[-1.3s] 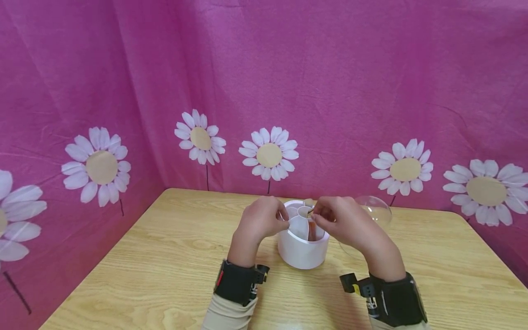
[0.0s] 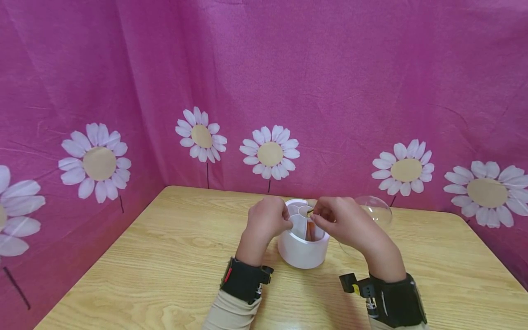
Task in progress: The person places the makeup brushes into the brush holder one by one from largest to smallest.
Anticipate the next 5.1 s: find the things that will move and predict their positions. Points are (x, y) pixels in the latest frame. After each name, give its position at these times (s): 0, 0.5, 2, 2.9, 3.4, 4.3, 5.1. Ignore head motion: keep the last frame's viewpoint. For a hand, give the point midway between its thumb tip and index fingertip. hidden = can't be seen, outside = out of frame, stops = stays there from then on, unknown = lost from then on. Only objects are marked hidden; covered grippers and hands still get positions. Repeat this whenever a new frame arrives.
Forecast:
left hand: (290, 222) (288, 223) (287, 210) (287, 209) (288, 210) (294, 213) (294, 215)

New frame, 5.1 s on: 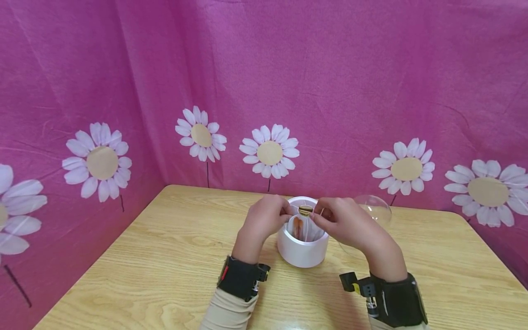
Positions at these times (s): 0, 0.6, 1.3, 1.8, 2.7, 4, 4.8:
left hand: (294, 214) (286, 213) (289, 215) (290, 214) (289, 207) (288, 209) (301, 222)
right hand: (314, 217) (314, 217) (315, 217) (316, 217) (343, 198) (324, 223) (359, 203)

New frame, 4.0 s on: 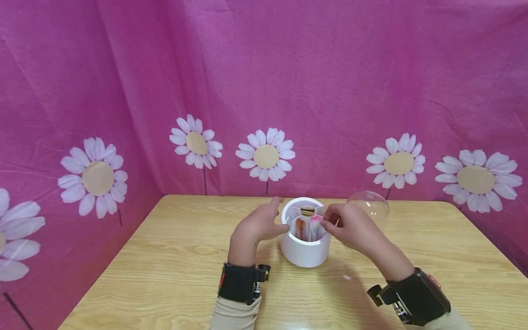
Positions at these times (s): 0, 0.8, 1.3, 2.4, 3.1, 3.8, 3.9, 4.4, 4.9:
white round brush holder base: (305, 247) (307, 247) (307, 246) (306, 246) (307, 247) (305, 246) (305, 246) (305, 240) (307, 224)
translucent compartment divider insert: (308, 224) (308, 224) (308, 224) (308, 224) (308, 224) (308, 224) (308, 224) (308, 221) (307, 206)
clear plastic dome lid: (365, 218) (360, 222) (361, 187) (342, 191) (317, 198) (305, 204) (305, 205) (306, 198) (308, 183)
left hand: (289, 211) (302, 223) (301, 223) (300, 223) (301, 224) (301, 221) (302, 221) (308, 186) (309, 173)
right hand: (324, 222) (357, 200) (374, 167) (360, 170) (326, 177) (304, 185) (304, 185) (304, 180) (304, 166)

